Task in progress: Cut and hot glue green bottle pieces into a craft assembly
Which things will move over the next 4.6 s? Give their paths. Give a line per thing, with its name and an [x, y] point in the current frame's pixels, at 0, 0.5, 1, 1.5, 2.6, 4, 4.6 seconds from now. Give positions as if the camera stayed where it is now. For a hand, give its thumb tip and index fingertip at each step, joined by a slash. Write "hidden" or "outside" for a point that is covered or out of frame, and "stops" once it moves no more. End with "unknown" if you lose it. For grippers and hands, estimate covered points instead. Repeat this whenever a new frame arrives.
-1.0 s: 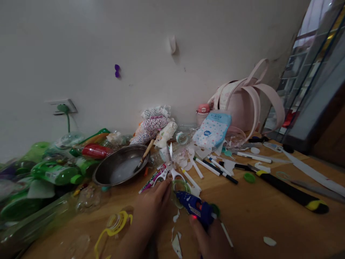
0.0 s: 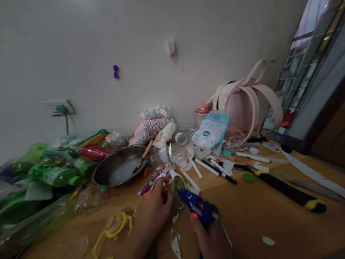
blue hot glue gun: [198, 206] [199, 206] [199, 206] [199, 207] [202, 208] [211, 200] [202, 207]
translucent pale green bottle piece: [177, 192] [177, 193] [177, 194] [177, 194] [176, 193] [162, 177] [160, 184]
left hand: [167, 191]/[170, 184] [168, 189]/[174, 182] [169, 190]/[175, 182] [169, 190]/[175, 182] [167, 187]/[172, 179] [157, 168]/[166, 181] [164, 176]/[154, 190]
right hand: [192, 211]/[195, 203] [194, 210]/[196, 204] [195, 211]/[197, 204] [194, 211]/[197, 204] [195, 214]/[200, 204] [196, 204]/[195, 208] [193, 212]/[196, 212]

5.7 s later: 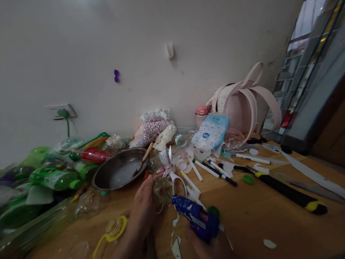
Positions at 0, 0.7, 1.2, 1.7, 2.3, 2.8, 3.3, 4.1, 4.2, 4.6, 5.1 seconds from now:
translucent pale green bottle piece: [161, 191] [163, 192] [162, 193] [162, 191] [162, 191] [162, 191] [162, 192] [164, 194] [164, 195] stops
left hand: [155, 174]/[162, 174] [162, 176]/[166, 174] [161, 176]/[163, 174] [166, 182]/[165, 175] [167, 183]/[163, 178] [167, 182]/[163, 176] [169, 183]/[164, 177] [171, 183]/[165, 181] [171, 183]/[165, 182] [171, 183]/[166, 186] [169, 180]/[167, 186]
right hand: [191, 228]/[193, 220] [191, 225]/[193, 221] [193, 225]/[193, 221] [194, 221]/[196, 219] [191, 226]/[190, 220] [192, 225]/[193, 219] [192, 228]/[193, 214] [193, 225]/[192, 215] [192, 226]/[191, 216] [190, 222]/[196, 214] [193, 220]/[197, 215]

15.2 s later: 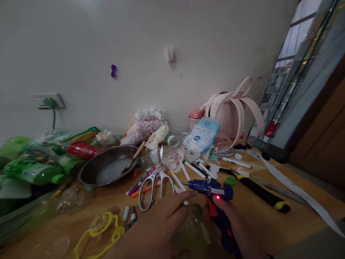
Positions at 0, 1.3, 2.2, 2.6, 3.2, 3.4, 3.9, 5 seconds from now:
blue hot glue gun: [215, 195] [229, 198] [207, 196] [206, 191] stops
translucent pale green bottle piece: [191, 230] hidden [163, 192] [166, 194] [153, 186] [144, 184] [141, 175] [156, 189]
dark green bottle neck: [197, 210] [197, 210] [197, 210] [197, 212] [180, 207] [169, 200] [156, 186] [150, 183]
left hand: [183, 254]/[199, 212] [199, 254]/[202, 229] [169, 196]/[162, 178] [163, 203]/[165, 179] [157, 192]/[151, 172] [146, 186]/[151, 175] [138, 177]/[149, 172] [156, 199]/[151, 173]
right hand: [212, 195]/[205, 209] [222, 197]/[218, 207] [206, 205]/[214, 198] [197, 220]/[193, 218] [187, 203]/[182, 205] [172, 190]/[175, 194] [146, 189]/[156, 184] [156, 183]/[154, 176]

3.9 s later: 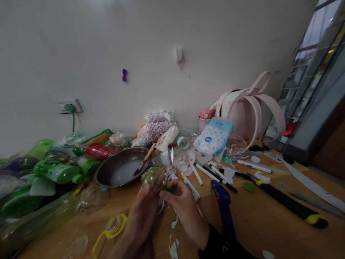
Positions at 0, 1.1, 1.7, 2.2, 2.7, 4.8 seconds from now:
translucent pale green bottle piece: [153, 179] [169, 194] [169, 195] [171, 195] [168, 194] [174, 204]
dark green bottle neck: [168, 191] [163, 188] [163, 191] [162, 193] [162, 189] [176, 204]
left hand: [151, 181]/[161, 176] [169, 205]/[163, 177] [171, 206]/[163, 178] [172, 209]/[165, 180] [169, 204]/[163, 180] [173, 213]/[175, 188]
right hand: [159, 193]/[168, 189] [169, 188]/[166, 180] [167, 194]/[164, 183] [169, 191]/[165, 184] [170, 189]/[165, 183] [215, 221]/[233, 250]

